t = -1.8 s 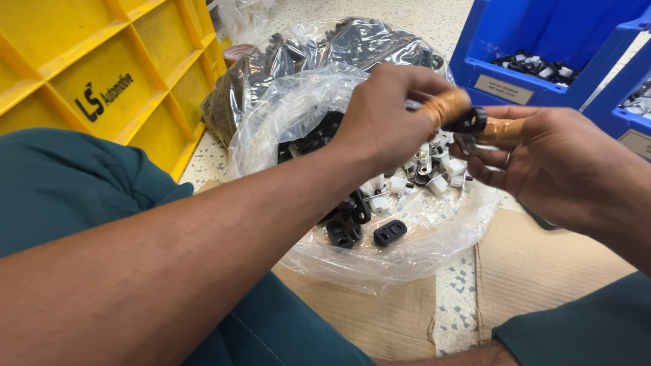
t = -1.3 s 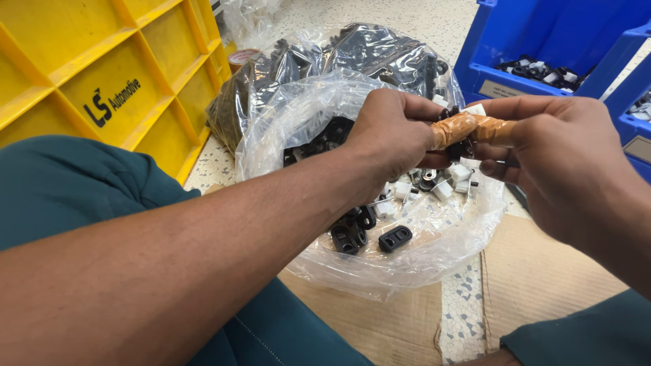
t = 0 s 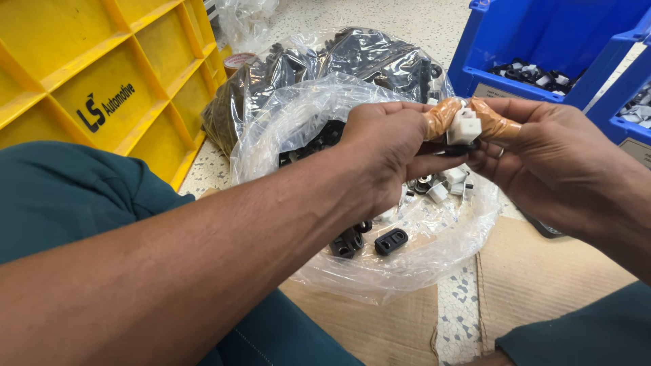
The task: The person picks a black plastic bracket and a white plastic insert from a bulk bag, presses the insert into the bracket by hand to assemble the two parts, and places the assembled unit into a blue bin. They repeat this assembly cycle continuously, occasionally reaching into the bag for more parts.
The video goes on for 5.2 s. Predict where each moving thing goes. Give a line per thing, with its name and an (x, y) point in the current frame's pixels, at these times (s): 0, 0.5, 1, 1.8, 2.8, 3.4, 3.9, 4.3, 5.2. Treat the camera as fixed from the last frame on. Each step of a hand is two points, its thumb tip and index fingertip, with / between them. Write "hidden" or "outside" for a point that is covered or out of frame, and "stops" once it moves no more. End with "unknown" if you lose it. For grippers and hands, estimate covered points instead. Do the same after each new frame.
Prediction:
black plastic bracket: (460, 146) (478, 153) (478, 167) (430, 139) (448, 157) (466, 159) (474, 153) (465, 152) hidden
white insert with metal tab: (464, 127) (484, 134) (486, 146) (446, 135) (431, 109) (443, 124) (454, 125) (449, 124) hidden
black plastic bracket: (391, 242) (391, 242) (391, 242) (391, 242) (391, 242) (391, 242) (391, 242) (391, 242) (410, 171)
left hand: (439, 126)/(447, 122) (466, 116)/(473, 129) (465, 129)/(476, 140) (458, 146)/(448, 134) (440, 132)/(452, 132) (456, 131)/(468, 136) (475, 146)/(483, 142) (458, 146)/(464, 144) (397, 215)/(400, 195)
right hand: (480, 110)/(457, 111) (493, 117)/(463, 116) (482, 118)/(450, 119) (463, 143)/(444, 142) (460, 131)/(447, 133) (465, 128)/(450, 130) (477, 115)/(451, 112) (479, 123)/(457, 119) (432, 223)/(421, 205)

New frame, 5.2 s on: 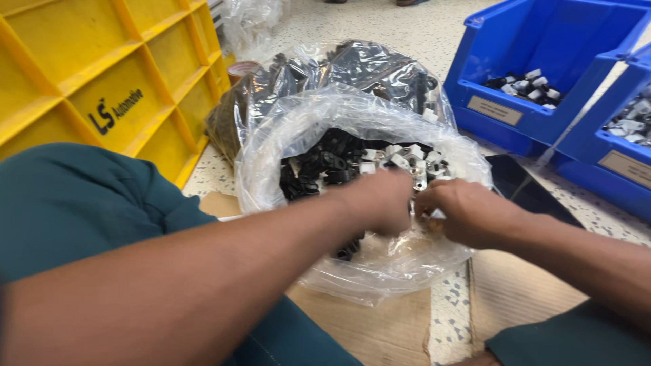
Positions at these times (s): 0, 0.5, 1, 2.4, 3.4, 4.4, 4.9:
black plastic bracket: (406, 178) (418, 134) (421, 137) (452, 128) (461, 131) (472, 162) (459, 156)
white insert with metal tab: hidden (454, 121) (445, 128) (464, 98) (462, 111) (483, 143) (443, 104)
left hand: (393, 220)/(396, 201) (399, 127)/(397, 141) (421, 128)/(419, 126) (434, 127)/(440, 112) (449, 107)/(459, 114) (468, 127)/(471, 141) (451, 124)/(436, 118)
right hand: (428, 229)/(417, 212) (451, 134)/(442, 119) (443, 141)/(442, 126) (471, 107)/(464, 97) (482, 93)/(454, 103) (483, 110)/(454, 113) (473, 121)/(456, 128)

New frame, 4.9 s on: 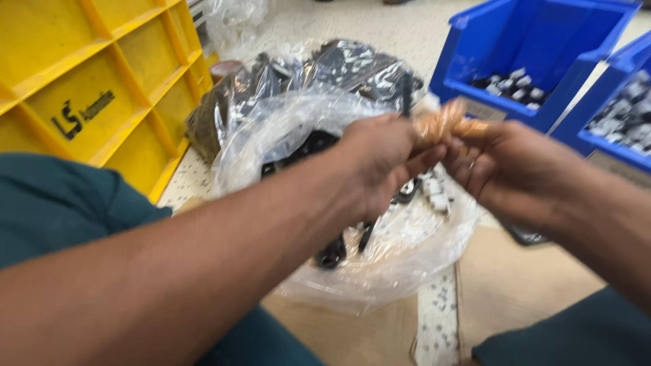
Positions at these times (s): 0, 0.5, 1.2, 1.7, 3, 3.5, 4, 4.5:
black plastic bracket: (444, 160) (430, 156) (457, 148) (450, 152) hidden hidden hidden hidden
white insert with metal tab: (428, 105) (419, 119) (440, 118) (432, 123) hidden hidden hidden hidden
black plastic bracket: hidden hidden hidden hidden (365, 115) (430, 165) (415, 158) (433, 111)
white insert with metal tab: hidden hidden hidden hidden (388, 220) (447, 145) (446, 142) (453, 128)
left hand: (436, 125)/(421, 119) (418, 134)/(438, 138) (451, 139)/(456, 137) (447, 141)/(449, 145) (364, 110)/(366, 119) (417, 155)/(420, 167) (429, 144)/(431, 146) (422, 138)/(428, 124)
right hand: (458, 123)/(442, 129) (443, 123)/(430, 132) (461, 105)/(436, 116) (465, 124)/(445, 128) (378, 232)/(380, 211) (450, 158)/(440, 133) (448, 159)/(437, 135) (470, 140)/(449, 122)

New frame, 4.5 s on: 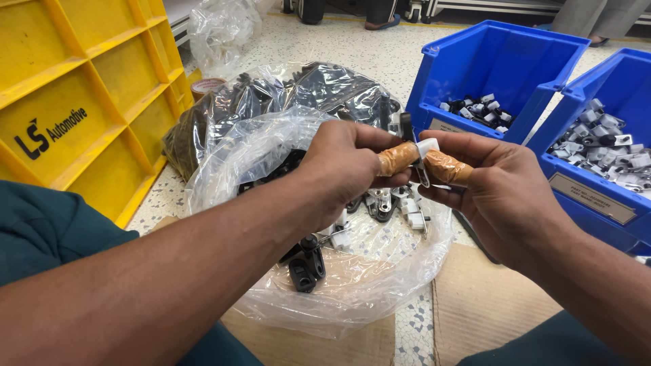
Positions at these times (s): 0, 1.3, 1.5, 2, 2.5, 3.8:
black plastic bracket: (408, 134) (412, 168) (414, 156) (414, 158) (412, 169) (438, 182)
white insert with metal tab: (426, 150) (424, 138) (420, 132) (425, 142) (412, 150) (449, 165)
left hand: (398, 159)/(403, 146) (392, 157)/(403, 145) (400, 145)/(417, 126) (401, 137)/(409, 152) (402, 135)/(419, 151) (432, 147)/(434, 160)
right hand: (442, 162)/(423, 144) (432, 155)/(422, 148) (438, 154)/(423, 152) (451, 140)/(430, 133) (443, 127)/(422, 146) (443, 120)/(412, 135)

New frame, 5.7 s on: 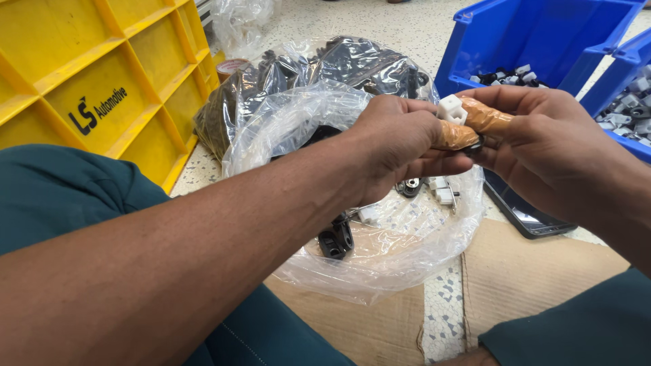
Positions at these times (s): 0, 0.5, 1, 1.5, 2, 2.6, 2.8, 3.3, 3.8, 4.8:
black plastic bracket: hidden hidden hidden hidden (394, 128) (433, 138) (435, 101) (463, 105) (445, 135) (460, 127)
white insert with metal tab: hidden hidden hidden (381, 221) (462, 127) (459, 124) (461, 115) (462, 129) (462, 104) (465, 104)
left hand: (461, 133)/(466, 134) (457, 130)/(458, 133) (353, 188)/(351, 171) (367, 156)/(362, 153) (389, 116)/(393, 128) (430, 127)/(432, 118) (427, 119)/(440, 115) (427, 109)/(427, 108) (432, 120)/(442, 110) (444, 103)/(456, 107)
right hand: (478, 124)/(457, 108) (478, 102)/(447, 110) (447, 147)/(428, 135) (376, 228)/(380, 214) (469, 139)/(455, 119) (458, 140)/(448, 122) (474, 127)/(457, 115) (491, 116)/(468, 108) (478, 117)/(466, 102) (480, 94)/(452, 96)

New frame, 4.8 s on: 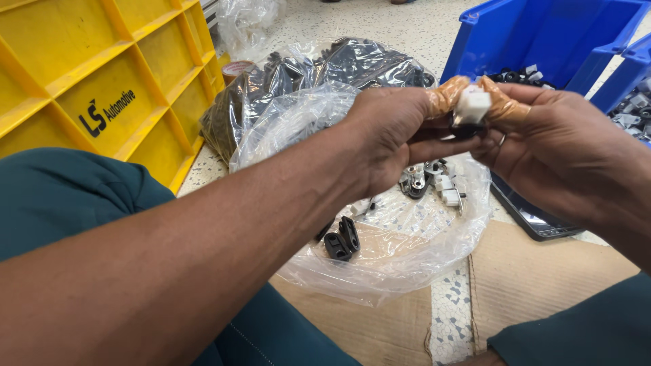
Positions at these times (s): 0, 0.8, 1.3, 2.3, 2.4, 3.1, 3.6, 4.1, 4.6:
black plastic bracket: (467, 128) (477, 157) (442, 119) (481, 152) (485, 140) hidden hidden hidden hidden
white insert with metal tab: (472, 105) (488, 140) (454, 107) (461, 117) (462, 111) (539, 9) hidden hidden hidden
black plastic bracket: hidden hidden hidden hidden hidden (350, 233) (353, 228) (370, 94) (387, 114)
left hand: (451, 104)/(463, 108) (467, 121)/(472, 130) (429, 78)/(445, 124) (467, 143)/(474, 141) (466, 138)/(475, 136) (360, 119)/(352, 118) (351, 215)/(343, 200) (366, 85)/(372, 90) (390, 119)/(385, 125)
right hand: (488, 95)/(458, 97) (481, 93)/(451, 107) (478, 113)/(455, 116) (483, 128)/(463, 116) (482, 107)/(458, 105) (547, 49)/(536, 52) (372, 200)/(375, 191) (415, 187)/(413, 175) (462, 146)/(442, 133)

